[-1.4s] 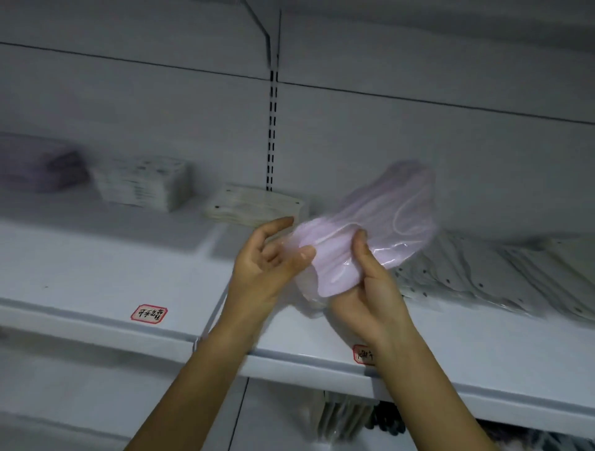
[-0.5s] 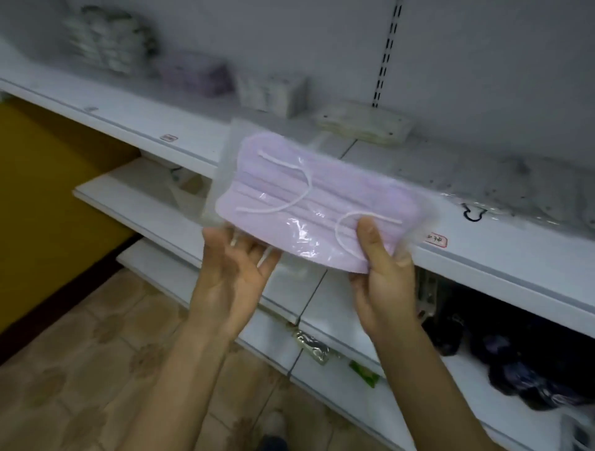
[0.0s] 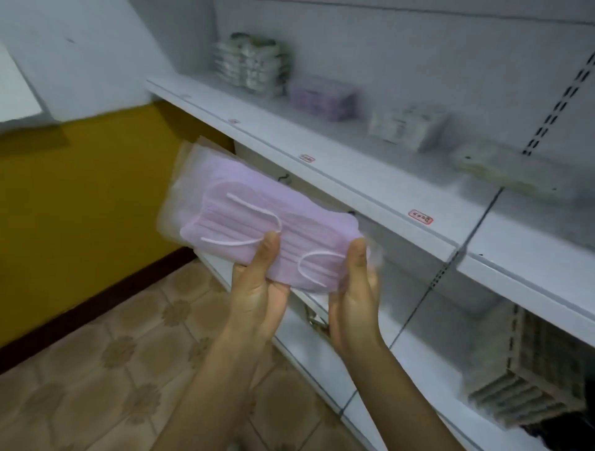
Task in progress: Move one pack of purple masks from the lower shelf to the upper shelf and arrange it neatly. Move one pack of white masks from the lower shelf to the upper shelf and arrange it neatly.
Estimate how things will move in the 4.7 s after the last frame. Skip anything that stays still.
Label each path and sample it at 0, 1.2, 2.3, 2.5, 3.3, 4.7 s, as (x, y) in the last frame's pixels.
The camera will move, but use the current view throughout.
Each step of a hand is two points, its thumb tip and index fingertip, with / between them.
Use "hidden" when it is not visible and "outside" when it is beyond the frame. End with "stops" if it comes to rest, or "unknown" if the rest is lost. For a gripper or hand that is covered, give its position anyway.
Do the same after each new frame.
purple mask pack: (270, 223) (216, 98) (308, 66) (312, 74) (313, 69) hidden
left hand: (280, 228)/(275, 208) (181, 99)/(178, 94) (295, 65)/(300, 58) (298, 65)/(300, 68) (299, 84)/(312, 70) outside
right hand: (350, 239)/(337, 228) (230, 106)/(233, 102) (338, 75)/(333, 77) (340, 85)/(336, 87) (345, 78)/(358, 90) outside

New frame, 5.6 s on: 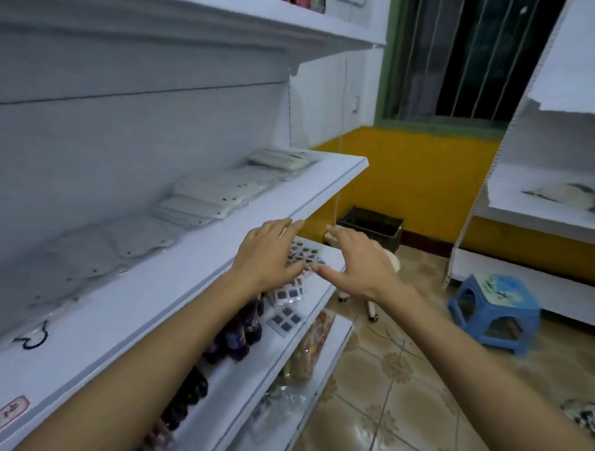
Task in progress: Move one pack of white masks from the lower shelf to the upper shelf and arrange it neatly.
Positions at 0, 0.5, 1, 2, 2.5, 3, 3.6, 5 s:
cream-white mask pack: (214, 191) (214, 191) (214, 191) (203, 197) (198, 197) (209, 193) (186, 214) (218, 167)
left hand: (306, 259)/(302, 213) (274, 227)/(253, 200) (237, 213)/(213, 195) (202, 184)/(200, 183) (187, 171)/(205, 165) (187, 168)/(190, 161) (160, 197)/(156, 200) (237, 163)/(212, 154)
right hand: (311, 261)/(326, 221) (290, 219)/(284, 192) (258, 204)/(249, 187) (203, 167)/(200, 175) (203, 132)/(191, 159) (220, 162)/(222, 168) (181, 204)/(170, 202) (223, 155)/(217, 149)

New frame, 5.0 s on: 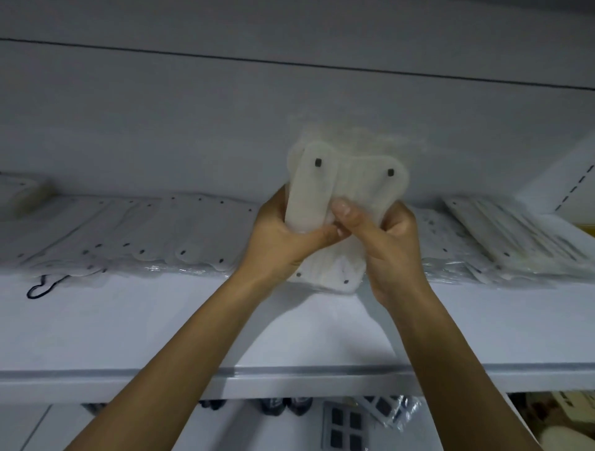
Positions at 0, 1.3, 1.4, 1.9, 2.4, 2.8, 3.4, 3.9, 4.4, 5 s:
cream-white mask pack: (339, 212) (230, 187) (233, 189) (299, 196) (357, 240) (384, 221) (286, 231) outside hidden hidden
left hand: (351, 229)/(326, 192) (239, 185)/(253, 186) (244, 187)/(257, 188) (316, 226)/(279, 184) (373, 256)/(331, 209) (401, 229)/(349, 188) (331, 225)/(269, 202) unknown
right hand: (331, 204)/(341, 187) (310, 233)/(318, 216) (316, 217)/(318, 209) (338, 172)/(326, 171) (351, 240)/(356, 215) (374, 218)/(360, 193) (397, 296)/(343, 245) outside unknown

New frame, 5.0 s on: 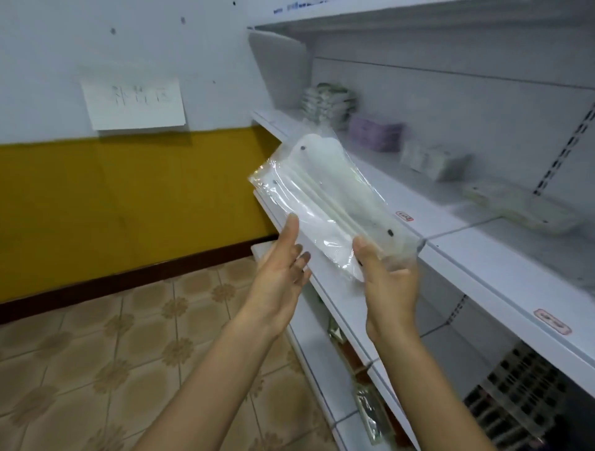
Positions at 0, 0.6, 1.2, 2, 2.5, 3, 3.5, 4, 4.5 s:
cream-white mask pack: (333, 203) (424, 190) (492, 222) (491, 225) (524, 179) (531, 205) (508, 193) stops
left hand: (296, 221)/(303, 227) (427, 203)/(403, 131) (494, 220)/(500, 207) (460, 203)/(455, 205) (456, 163)/(484, 153) (499, 203)/(523, 190) (518, 194)/(544, 186) (540, 227)/(562, 237) outside
right hand: (361, 239)/(372, 223) (446, 200)/(443, 198) (529, 216)/(550, 210) (521, 236)/(536, 235) (571, 191)/(568, 185) (543, 224)/(559, 200) (510, 210)/(545, 201) (543, 246)/(570, 250) outside

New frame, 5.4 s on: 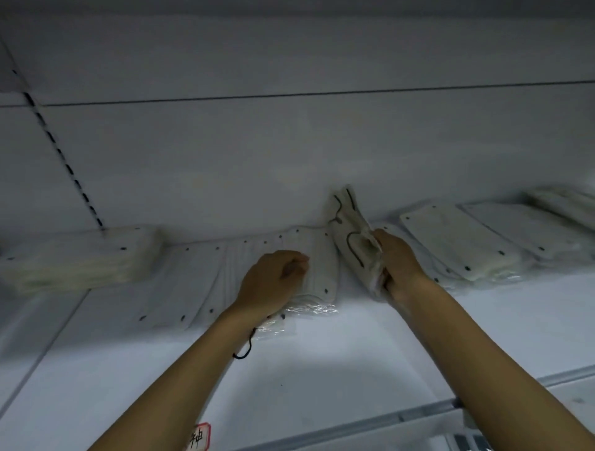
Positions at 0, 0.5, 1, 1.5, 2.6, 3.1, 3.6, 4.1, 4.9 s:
white mask pack: (356, 244) (306, 265) (325, 243) (317, 232) (327, 238) (348, 240) (269, 315) (270, 341) (31, 398)
left hand: (299, 266)/(308, 260) (300, 261)/(295, 246) (319, 261)/(298, 224) (320, 242)/(290, 213) (350, 279)/(311, 234) (319, 290)/(282, 240) (242, 345)/(230, 307) (219, 375)/(177, 289) outside
right hand: (368, 233)/(369, 243) (307, 249)/(302, 241) (330, 242)/(331, 227) (311, 257)/(317, 225) (308, 274)/(318, 249) (331, 245)/(314, 242) (343, 289)/(336, 266) (324, 330)/(320, 279) (138, 394)/(147, 353)

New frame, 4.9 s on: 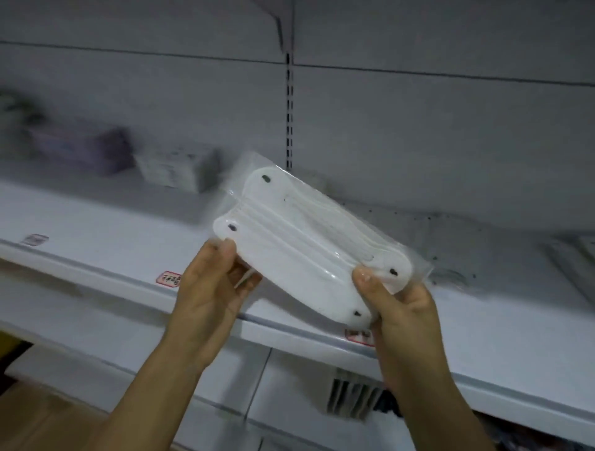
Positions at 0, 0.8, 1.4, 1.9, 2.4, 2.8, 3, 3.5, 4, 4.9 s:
white mask pack: (311, 246) outside outside outside (45, 203) (192, 237) (209, 231) (222, 189) (239, 184) (400, 205)
loose bunch of wrapped white masks: (437, 246) (437, 246) (437, 246) (437, 246) (437, 246) (437, 246) (437, 246) (437, 246) (407, 237) (552, 258)
left hand: (244, 249)/(253, 227) outside outside outside (20, 202)/(7, 193) (158, 225)/(156, 217) (169, 218)/(179, 208) (224, 184)/(230, 180) (242, 181)/(245, 171) (408, 200)/(402, 196)
right hand: (359, 274)/(360, 252) outside outside outside (77, 219)/(74, 215) (226, 256)/(239, 274) (256, 243)/(267, 262) (319, 214)/(311, 214) (337, 234)/(346, 225) (499, 209)/(483, 220)

